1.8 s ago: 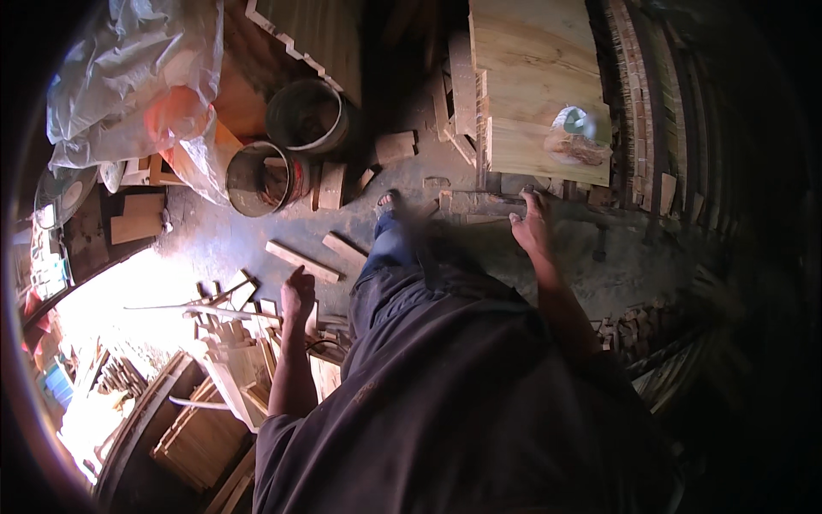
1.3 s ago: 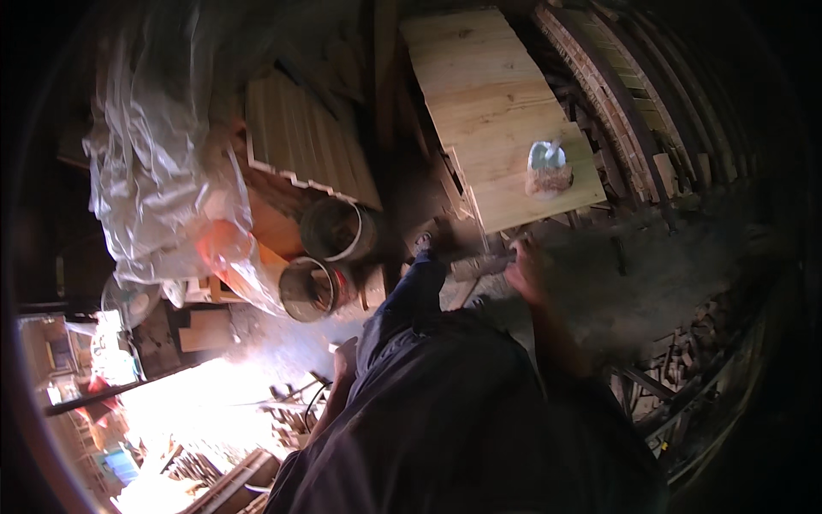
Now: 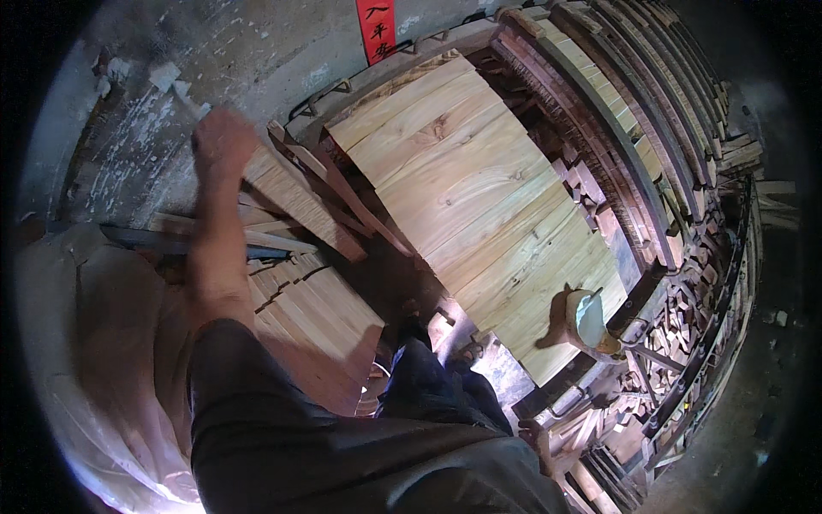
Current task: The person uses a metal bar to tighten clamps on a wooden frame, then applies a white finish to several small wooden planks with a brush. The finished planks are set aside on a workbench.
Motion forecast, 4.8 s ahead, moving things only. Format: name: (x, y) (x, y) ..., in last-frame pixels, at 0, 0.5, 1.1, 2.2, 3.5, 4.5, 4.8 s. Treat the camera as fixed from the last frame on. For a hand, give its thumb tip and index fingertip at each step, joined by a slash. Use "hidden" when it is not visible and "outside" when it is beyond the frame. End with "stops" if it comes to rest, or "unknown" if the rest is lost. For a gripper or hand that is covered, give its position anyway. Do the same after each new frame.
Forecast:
thick rough-sawn wooden beam: (293, 195) (254, 219) stops
narrow bark-edged wood strip: (392, 85) (392, 85) (392, 85) (425, 63) (397, 89) stops
pale wooden plank: (401, 100) (401, 100) (401, 99) (485, 130) (485, 130) (531, 177) (522, 194)
left hand: (250, 130)/(229, 111) (310, 178)/(299, 183) (340, 145)/(336, 149) (382, 38)/(370, 43) (408, 129)/(395, 111) (419, 219)/(417, 193) (407, 224)/(397, 202)
right hand: (523, 434)/(522, 423) (521, 405)/(520, 398) (489, 414)/(489, 405) (517, 420)/(517, 410) (498, 397)/(499, 389) (596, 391)/(604, 390) (599, 355)/(618, 341)

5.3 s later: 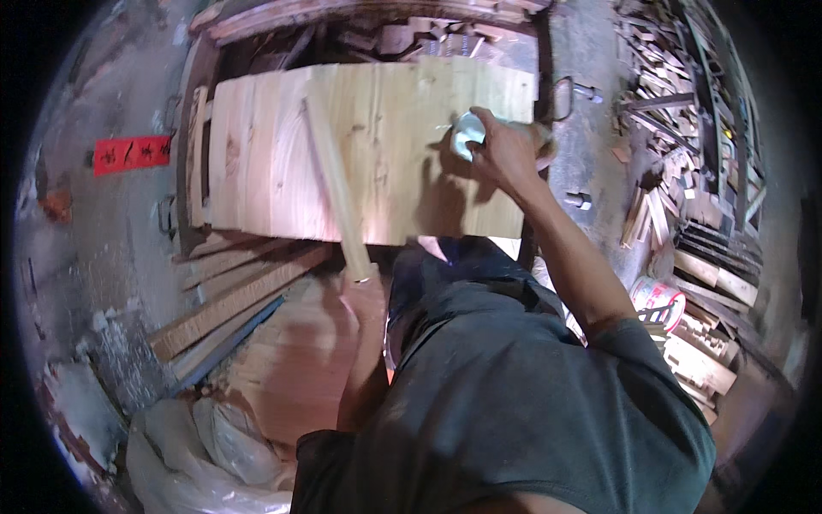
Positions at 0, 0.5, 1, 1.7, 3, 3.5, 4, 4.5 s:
pale wooden plank: (334, 180) (299, 219) (283, 233) (266, 237) (206, 299) (220, 264) (221, 268) (207, 290)
small glue brush: (470, 130) (487, 153) (492, 154) (483, 160) (309, 174) (355, 109) (326, 153) (253, 300)
left hand: (373, 266)/(356, 261) (332, 323)/(314, 305) (306, 326)/(285, 318) (286, 316)/(275, 319) (275, 302)/(254, 296) (276, 307)/(253, 301) (278, 307)/(255, 301) (279, 305)/(263, 299)
right hand: (482, 141)/(483, 111) (492, 159)/(499, 147) (493, 162)/(495, 153) (492, 167)/(490, 163) (307, 160)/(312, 163) (357, 98)/(360, 99) (333, 149)/(331, 148) (250, 283)/(252, 285)

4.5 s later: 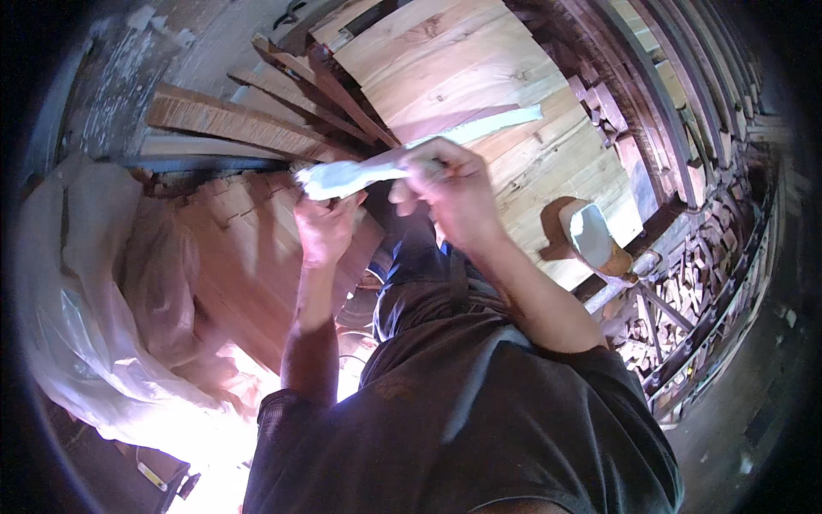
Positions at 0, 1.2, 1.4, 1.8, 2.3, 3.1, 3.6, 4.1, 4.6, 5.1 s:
pale wooden plank: (430, 141) (450, 137) (456, 140) (465, 146) (454, 139) (405, 12) (396, 3) outside outside (390, 1)
small glue brush: (366, 173) (462, 166) (505, 139) (553, 117) (460, 167) (536, 137) (523, 156) (515, 155) (521, 166) (517, 155)
left hand: (360, 195)/(350, 174) (352, 198)/(339, 177) (350, 201)/(335, 179) (357, 207)/(341, 186) (356, 196)/(340, 173) (321, 63)/(327, 62) (336, 40)/(340, 42) (369, 34)/(363, 20) (387, 15)/(389, 6) (336, 50)/(316, 49)
right hand: (413, 167)/(407, 169) (500, 165)/(497, 161) (532, 145)/(528, 144) (575, 122)/(573, 125) (507, 159)/(503, 163) (566, 155)/(559, 155) (553, 171)/(546, 173) (545, 167)/(539, 171) (551, 177)/(546, 180) (551, 162)/(545, 168)

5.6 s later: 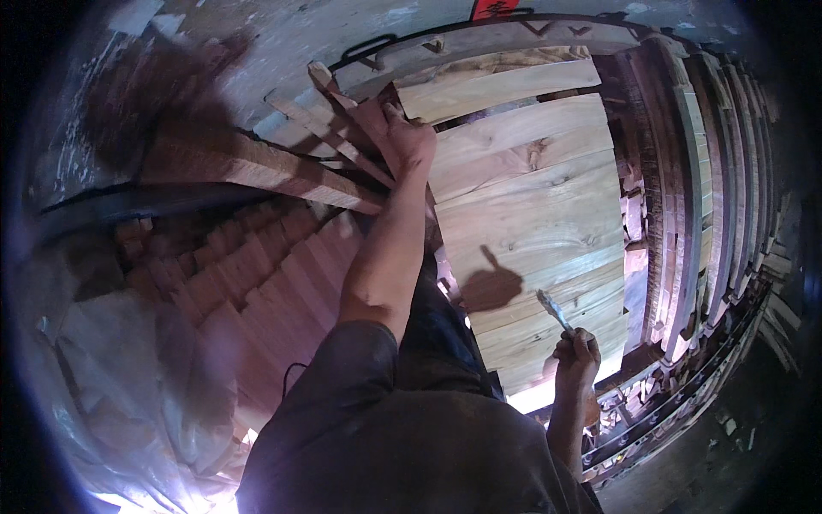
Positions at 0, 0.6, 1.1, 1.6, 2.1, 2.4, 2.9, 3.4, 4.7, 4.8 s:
pale wooden plank: (516, 125) (514, 125) (518, 128) (555, 186) (568, 381) (569, 400) (548, 418) (528, 376) (504, 388) (510, 387)
small glue brush: (555, 312) (542, 314) (541, 322) (585, 396) (591, 394) (576, 392) (578, 370) (568, 387) (567, 349) (582, 329)
left hand: (419, 116)/(391, 97) (420, 125)/(386, 111) (426, 132)/(415, 117) (412, 222)/(406, 192) (466, 377)/(459, 358) (463, 400)/(471, 391) (462, 413)/(480, 410) (448, 379)/(449, 361) (439, 388)/(443, 368) (438, 389)/(442, 369)
right hand: (583, 332)/(577, 331) (569, 333)/(564, 332) (566, 343)/(559, 343) (590, 415)/(585, 413) (583, 402)/(588, 401) (576, 394)/(581, 394) (579, 372)/(580, 373) (569, 398)/(565, 395) (576, 359)/(578, 357) (590, 338)/(593, 337)

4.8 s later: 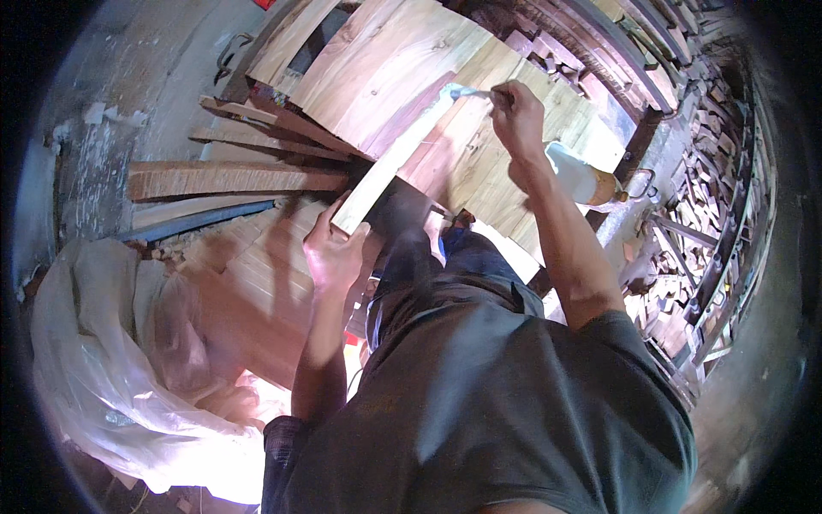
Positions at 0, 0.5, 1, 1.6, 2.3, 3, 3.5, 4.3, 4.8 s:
pale wooden plank: (394, 158) (389, 171) (387, 167) (392, 169) (393, 174) (391, 176) stops
small glue brush: (475, 94) (434, 155) (476, 79) (408, 168) (378, 255) (466, 116) (442, 108) (459, 109) (410, 161)
left hand: (364, 227)/(344, 199) (346, 253)/(328, 228) (347, 249)/(326, 225) (357, 243)/(332, 221) (364, 249)/(339, 226) (355, 250)/(334, 227) (351, 252)/(330, 231) (348, 252)/(326, 232) (352, 246)/(330, 225)
right hand: (495, 95)/(496, 92) (467, 152)/(460, 147) (495, 77)/(496, 76) (440, 172)/(437, 169) (419, 255)/(417, 250) (489, 116)/(488, 114) (466, 101)/(468, 103) (490, 102)/(487, 106) (438, 155)/(437, 152)

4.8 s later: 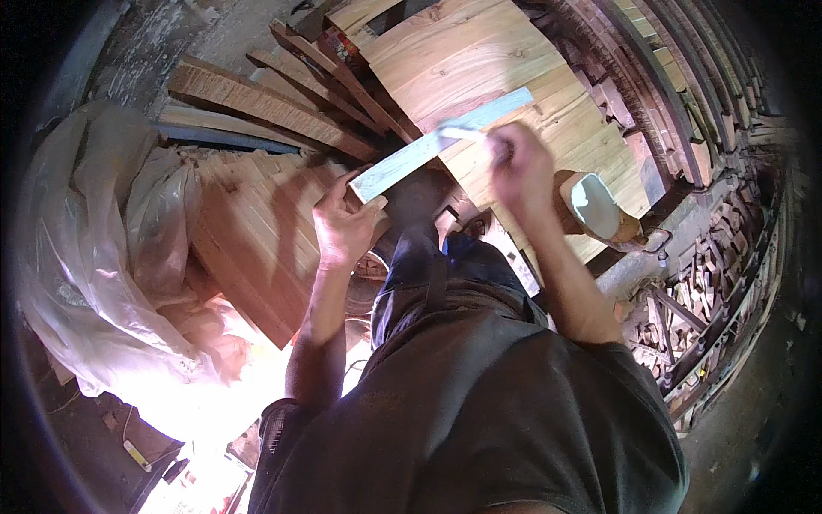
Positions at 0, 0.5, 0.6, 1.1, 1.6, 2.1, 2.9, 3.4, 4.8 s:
pale wooden plank: (437, 141) (446, 143) (448, 143) (426, 114) (422, 6) (417, 4) (415, 1) outside (415, 0)
wooden plank with dark knot: (424, 31) (424, 31) (424, 31) (424, 31) (424, 31) (424, 31) (424, 31) (424, 31) (438, 3)
small glue brush: (467, 135) (384, 217) (395, 205) (549, 112) (544, 119) (539, 131) (523, 123) (522, 126) (588, 204)
left hand: (381, 198)/(367, 170) (387, 200)/(372, 174) (385, 205)/(371, 181) (354, 167)/(346, 147) (362, 41)/(365, 41) (367, 38)/(369, 41) (377, 45)/(360, 33) (405, 25)/(400, 2) (362, 49)/(352, 31)
right hand: (495, 139)/(496, 135) (437, 207)/(434, 204) (450, 194)/(445, 196) (574, 118)/(570, 124) (572, 131)/(571, 135) (568, 138)/(567, 147) (551, 126)/(549, 133) (551, 132)/(547, 141) (602, 220)/(598, 220)

